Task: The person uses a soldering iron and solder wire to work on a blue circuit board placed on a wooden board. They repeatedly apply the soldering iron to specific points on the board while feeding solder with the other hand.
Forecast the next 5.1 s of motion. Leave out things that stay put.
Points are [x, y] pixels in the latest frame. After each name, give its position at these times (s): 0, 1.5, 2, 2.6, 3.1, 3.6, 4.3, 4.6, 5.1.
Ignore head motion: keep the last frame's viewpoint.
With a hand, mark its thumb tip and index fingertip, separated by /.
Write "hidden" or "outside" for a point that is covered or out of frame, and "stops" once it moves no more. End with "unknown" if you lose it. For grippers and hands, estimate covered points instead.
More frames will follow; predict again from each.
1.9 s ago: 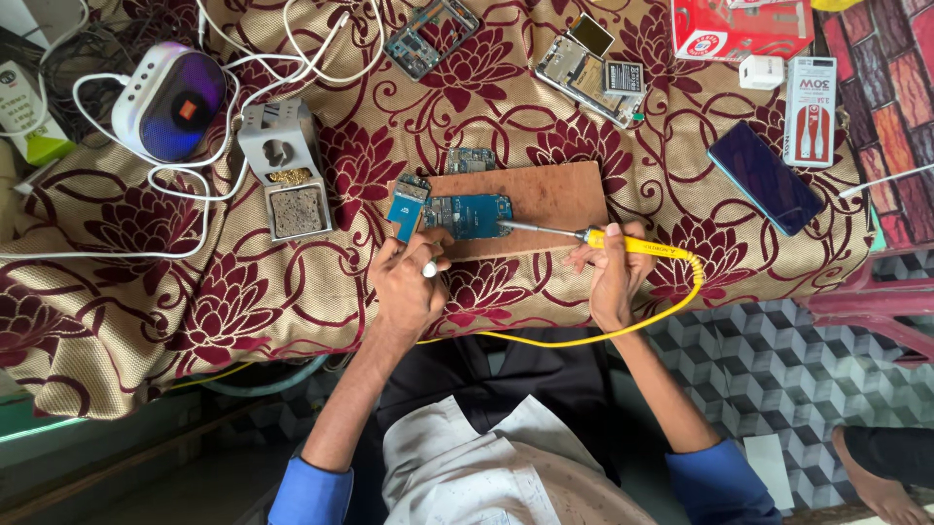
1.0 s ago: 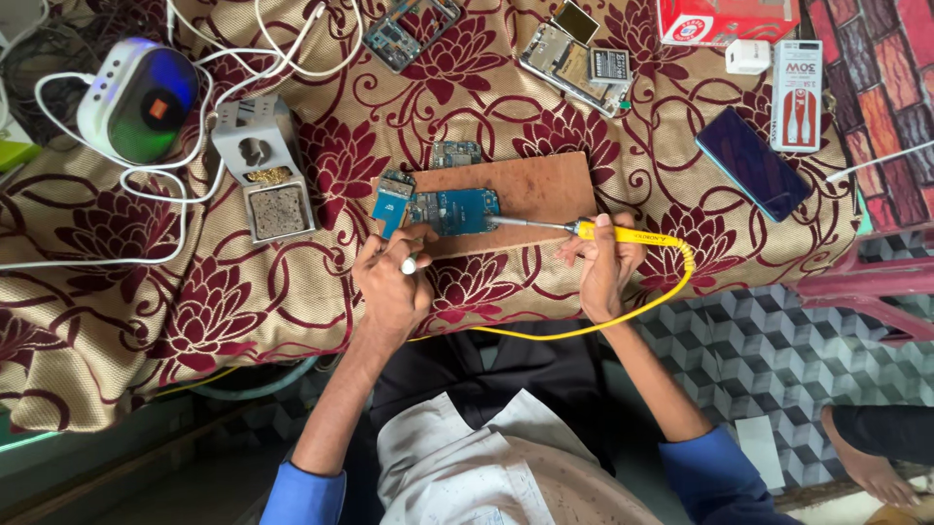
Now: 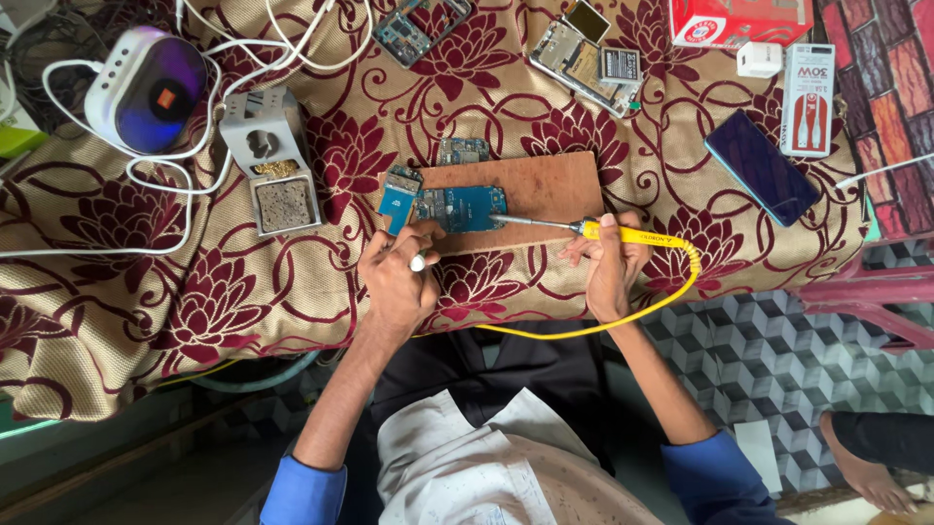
yellow soldering iron: [593, 229] [596, 230] [595, 232] [606, 231] [603, 229] [599, 231] [598, 173] [578, 136] [560, 144]
green screwdriver with white cap: [419, 261] [412, 258] [409, 261] [407, 259] [405, 247] [407, 241] [413, 224] [404, 222] [410, 228]
left hand: [420, 254]/[429, 251] [415, 260]/[422, 251] [418, 260]/[415, 254] [420, 256]/[423, 245] [416, 250]/[417, 240] [412, 239]/[420, 225] [417, 228]/[427, 219] [416, 216]/[414, 204] [422, 216]/[410, 192]
right hand: [608, 217]/[604, 231] [611, 220]/[604, 231] [611, 222]/[600, 233] [630, 220]/[617, 224] [620, 216]/[606, 225] [613, 218]/[602, 231] [598, 164]/[603, 190] [545, 144]/[559, 145] [534, 147]/[548, 146]

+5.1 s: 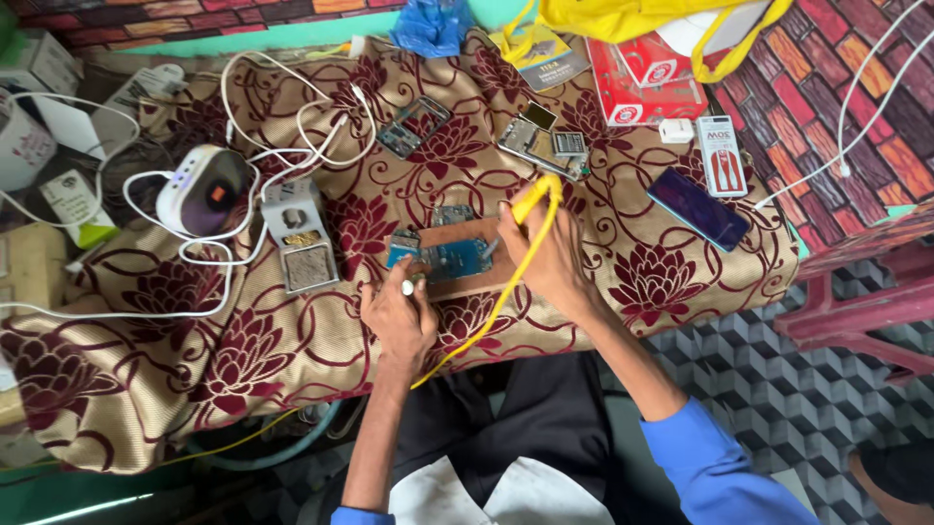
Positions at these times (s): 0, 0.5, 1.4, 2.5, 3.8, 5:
yellow soldering iron: [522, 209] [532, 284] [566, 272] [545, 261] [567, 278] [565, 272]
green screwdriver with white cap: [409, 286] [392, 278] [424, 292] [422, 296] [409, 297] [427, 304]
left hand: [418, 276]/[407, 255] [402, 271]/[394, 254] [427, 292]/[429, 272] [418, 295]/[426, 279] [415, 293]/[423, 280] [424, 302]/[428, 282]
right hand: [502, 212]/[513, 211] [528, 282]/[536, 282] [567, 263]/[571, 276] [547, 246]/[558, 266] [583, 271]/[573, 271] [577, 265]/[569, 273]

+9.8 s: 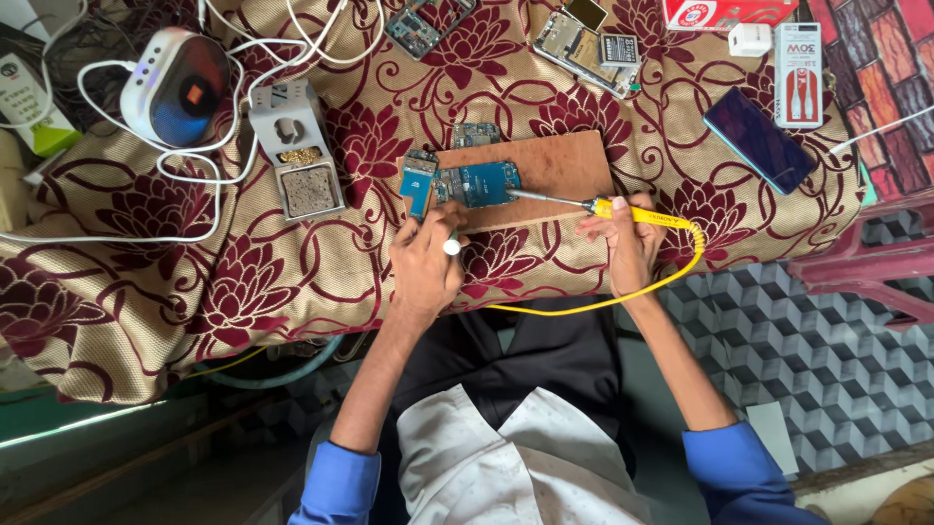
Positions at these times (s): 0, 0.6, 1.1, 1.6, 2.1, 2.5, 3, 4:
green screwdriver with white cap: [452, 244] [451, 243] [448, 244] [448, 244] [451, 246] [456, 249] [533, 392] [380, 218]
left hand: [451, 240]/[455, 221] [451, 238]/[455, 221] [448, 240]/[452, 221] [449, 241]/[454, 216] [455, 237]/[455, 220] [458, 242]/[468, 201] [548, 421]/[571, 416] [364, 238]/[392, 206]

